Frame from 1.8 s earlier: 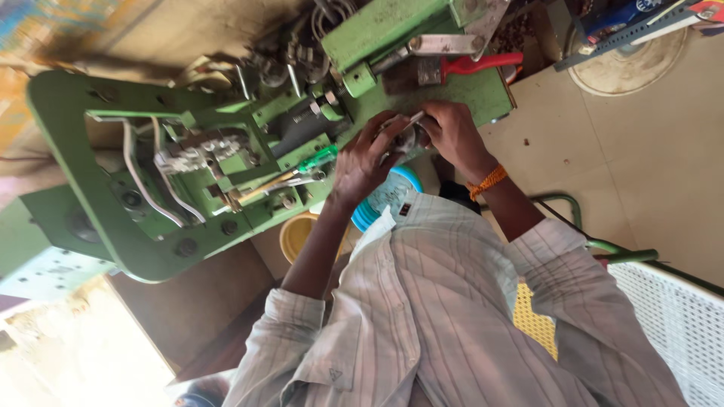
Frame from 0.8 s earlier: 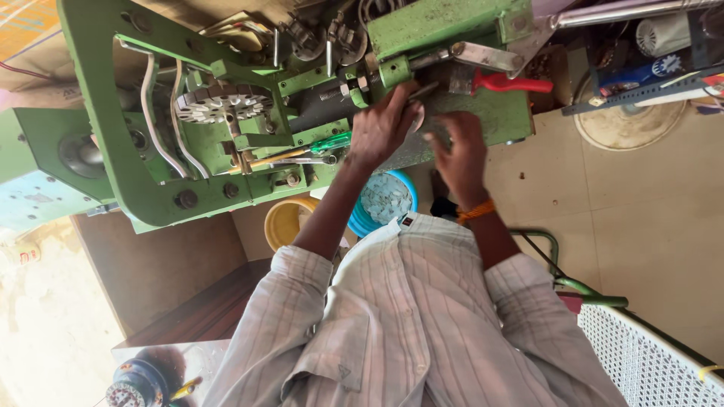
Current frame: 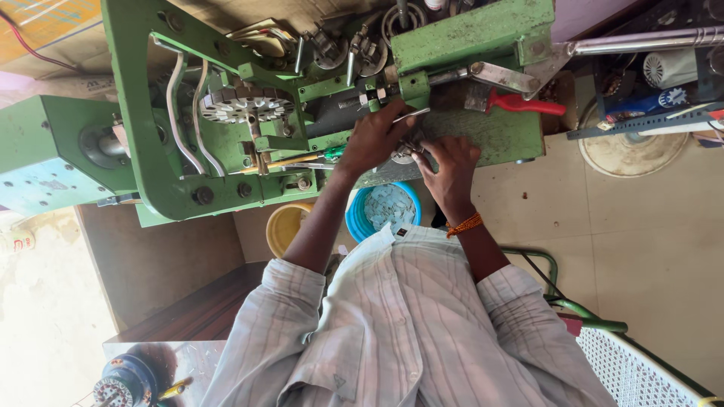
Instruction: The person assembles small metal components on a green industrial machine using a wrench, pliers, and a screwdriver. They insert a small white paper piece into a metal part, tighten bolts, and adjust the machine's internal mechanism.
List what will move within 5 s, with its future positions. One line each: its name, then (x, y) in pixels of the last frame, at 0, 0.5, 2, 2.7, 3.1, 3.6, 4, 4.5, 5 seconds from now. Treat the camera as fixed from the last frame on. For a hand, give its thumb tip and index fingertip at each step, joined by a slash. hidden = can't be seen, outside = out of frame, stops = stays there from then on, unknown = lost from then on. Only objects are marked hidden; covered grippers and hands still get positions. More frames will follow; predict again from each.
L-shaped hex key: hidden (429, 155) hidden hidden hidden (483, 125) (468, 119) (455, 124) (445, 118)
left hand: (412, 119)/(405, 113) (423, 115)/(413, 112) (405, 203)/(406, 180) (407, 197)/(415, 176) (384, 203)/(389, 184) (348, 173)/(352, 165) (348, 134)/(345, 131) (340, 136)/(335, 131) (342, 191)/(341, 185)
right hand: (415, 156)/(424, 146) (430, 161)/(429, 152) (421, 191)/(413, 189) (421, 187)/(422, 180) (413, 178)/(414, 184) (490, 137)/(491, 120) (478, 122)/(477, 116) (464, 128)/(464, 121) (452, 128)/(453, 118)

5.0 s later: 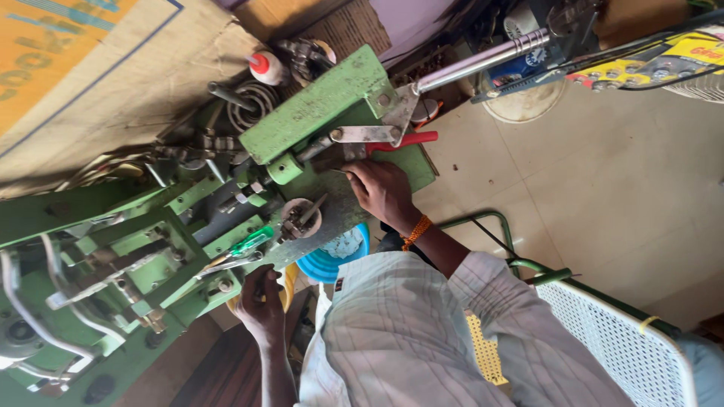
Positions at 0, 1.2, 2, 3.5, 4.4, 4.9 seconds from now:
L-shaped hex key: (338, 171) (375, 128) (377, 87) hidden hidden hidden
small white paper piece: (315, 282) (315, 282) (315, 282) (315, 282) (315, 282) (328, 275)
left hand: (270, 273)/(268, 266) (284, 294)/(283, 290) (314, 329)/(312, 328) (319, 395)/(316, 387) (336, 293)/(335, 289) (324, 273)/(317, 274)
right hand: (349, 176)/(346, 169) (378, 137)/(376, 133) (384, 108)/(380, 111) (346, 307)/(360, 295) (462, 247)/(475, 242) unknown

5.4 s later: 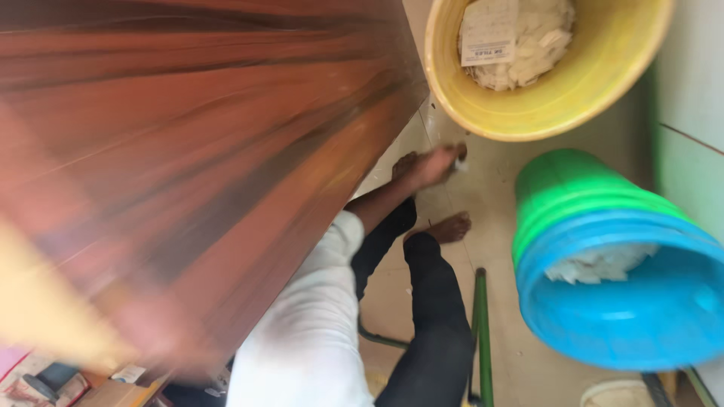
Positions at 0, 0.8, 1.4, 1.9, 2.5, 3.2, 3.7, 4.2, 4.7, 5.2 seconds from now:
small white paper piece: (460, 165) outside hidden hidden hidden hidden hidden hidden hidden hidden

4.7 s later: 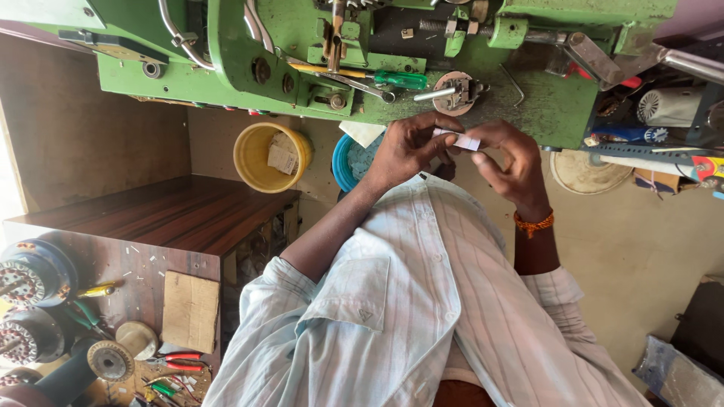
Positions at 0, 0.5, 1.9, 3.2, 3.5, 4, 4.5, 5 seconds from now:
small white paper piece: (458, 140) (460, 140) (467, 125) (461, 124) (453, 115) (460, 129) (452, 129) (460, 135)
left hand: (457, 139)/(462, 128) (453, 138)/(452, 137) (456, 130)/(461, 118) (455, 134)/(460, 118) (449, 122)/(455, 100) (461, 142)/(462, 116) (449, 133)/(443, 131) (459, 142)/(451, 136)
right hand: (473, 150)/(473, 135) (465, 142)/(469, 138) (467, 128)/(477, 120) (466, 128)/(484, 115) (460, 130)/(470, 109) (469, 130)/(474, 129) (456, 131)/(459, 126) (472, 137)/(475, 134)

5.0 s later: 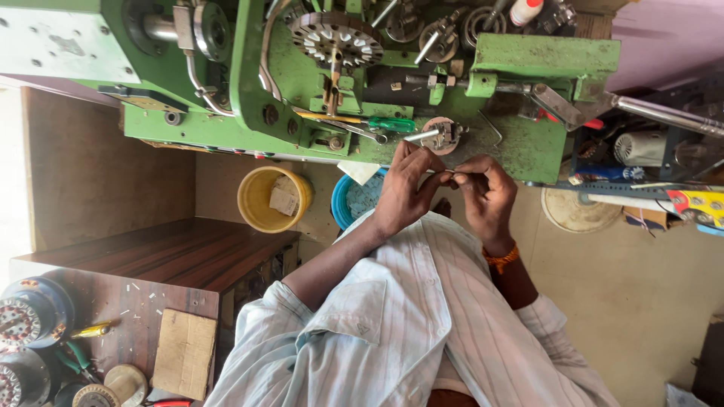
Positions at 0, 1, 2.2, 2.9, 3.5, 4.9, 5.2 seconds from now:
L-shaped hex key: (492, 127) (492, 127) (492, 127) (492, 127) (492, 127) (488, 127) (475, 158)
small white paper piece: (449, 172) hidden (435, 156) (441, 152) (442, 150) hidden hidden
left hand: (448, 177)/(441, 172) (419, 158)/(419, 152) (407, 148)/(448, 134) (427, 148)/(441, 128) (437, 151)/(445, 130) (446, 140)/(438, 128) (445, 136)/(433, 126)
right hand: (460, 173)/(463, 171) (479, 140)/(481, 126) (438, 161)/(444, 157) (442, 153)/(449, 155) (441, 155)/(447, 153) (485, 136)/(495, 135) (472, 167)/(477, 160)

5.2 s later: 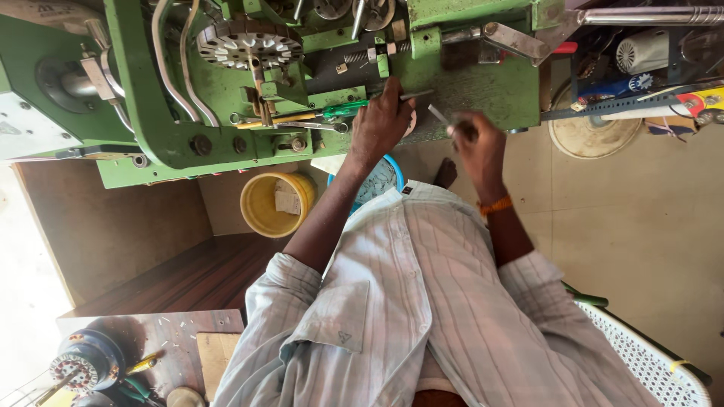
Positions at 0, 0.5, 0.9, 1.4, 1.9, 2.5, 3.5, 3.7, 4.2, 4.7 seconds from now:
L-shaped hex key: (442, 119) (421, 138) (418, 136) (484, 108) (440, 137) (430, 136) (433, 132) stops
left hand: (412, 101)/(398, 94) (408, 98)/(394, 91) (410, 102)/(396, 94) (402, 146)/(400, 103) (409, 135)/(404, 111) stops
right hand: (451, 125)/(456, 116) (427, 146)/(426, 144) (420, 141)/(420, 141) (484, 128)/(488, 116) (455, 142)/(459, 135) (444, 140)/(448, 136) (446, 117)/(442, 123) (441, 134)/(447, 119) (452, 121)/(446, 123) (445, 127)/(445, 117)

